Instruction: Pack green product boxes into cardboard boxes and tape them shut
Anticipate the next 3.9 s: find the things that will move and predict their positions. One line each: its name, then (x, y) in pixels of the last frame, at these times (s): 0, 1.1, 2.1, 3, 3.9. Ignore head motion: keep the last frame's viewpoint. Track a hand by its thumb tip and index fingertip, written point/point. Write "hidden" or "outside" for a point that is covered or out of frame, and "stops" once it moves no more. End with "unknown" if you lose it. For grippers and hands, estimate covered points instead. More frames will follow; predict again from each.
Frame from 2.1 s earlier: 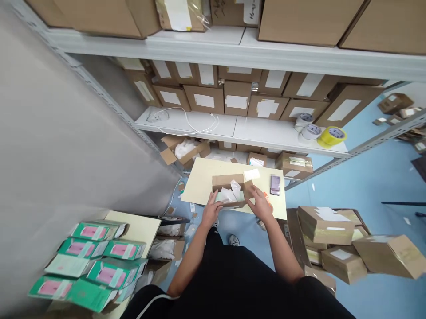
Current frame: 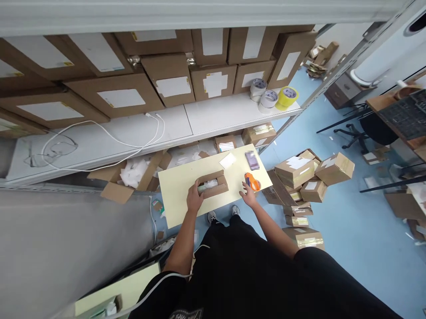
small brown cardboard box: (212, 184) (225, 183) (251, 188) stops
left hand: (202, 192)/(199, 180) (209, 188)/(207, 184) (242, 175)/(241, 174) (245, 170)/(241, 176) (239, 170)/(235, 171)

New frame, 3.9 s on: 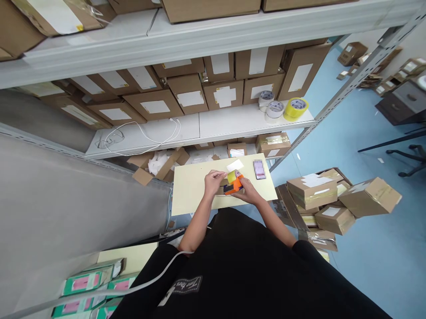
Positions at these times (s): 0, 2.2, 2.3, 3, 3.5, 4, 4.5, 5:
small brown cardboard box: (223, 189) (226, 187) (228, 187) (230, 186) (217, 185) (206, 184) (236, 182) (238, 181)
orange and blue tape dispenser: (234, 183) (233, 184) (233, 184) (264, 185) (237, 183) (215, 181) (246, 181) (263, 190)
left hand: (227, 173)/(225, 174) (221, 195)/(217, 176) (222, 199)/(222, 177) (221, 195)/(223, 180) (207, 197)/(206, 180) (203, 179)/(204, 181) (231, 176)/(232, 178) (229, 174)/(231, 176)
right hand: (232, 194)/(235, 184) (233, 184)/(236, 183) (233, 185)/(237, 184) (261, 185)/(270, 186) (236, 182)/(245, 183) (213, 182)/(223, 179) (245, 181)/(254, 182) (263, 189)/(271, 193)

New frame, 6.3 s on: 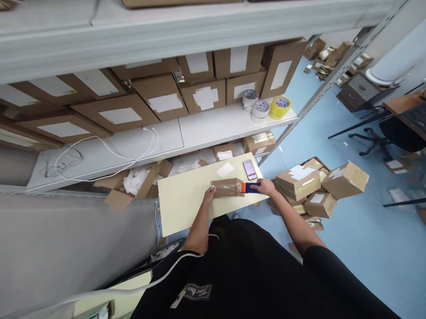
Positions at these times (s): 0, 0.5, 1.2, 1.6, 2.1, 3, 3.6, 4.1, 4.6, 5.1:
small brown cardboard box: (226, 188) (213, 190) (214, 189) (213, 188) (213, 188) (214, 188) (213, 189) (214, 190) (208, 183) (207, 186)
orange and blue tape dispenser: (250, 188) (213, 184) (240, 180) (237, 179) (228, 179) (241, 177) (246, 187) stops
left hand: (216, 184)/(217, 187) (203, 183)/(206, 185) (203, 187)/(206, 189) (203, 187)/(206, 190) (203, 186)/(207, 189) (203, 188)/(206, 189) (203, 186)/(205, 188) (206, 189)/(207, 189) (204, 202)/(197, 192) (208, 194)/(200, 192)
right hand: (251, 185)/(257, 186) (212, 184)/(218, 180) (238, 180)/(246, 178) (235, 180)/(241, 176) (229, 179)/(233, 178) (241, 179)/(246, 179) (248, 193)/(249, 191) (221, 188)/(220, 190) (222, 187)/(225, 182) (227, 172)/(232, 168)

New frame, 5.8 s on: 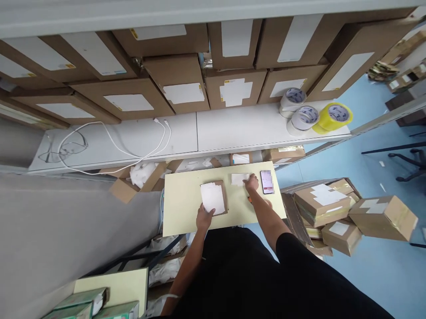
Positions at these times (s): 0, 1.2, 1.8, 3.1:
white paper label: (240, 179) (261, 189) (282, 190) (241, 217)
white paper slip: hidden (245, 184) (242, 183) (262, 212)
left hand: (213, 208)/(206, 202) (249, 185)/(247, 185) (247, 181)/(245, 178) (241, 216)/(236, 206)
right hand: (245, 180)/(249, 176) (264, 187)/(263, 187) (284, 190)/(283, 187) (254, 224)/(251, 222)

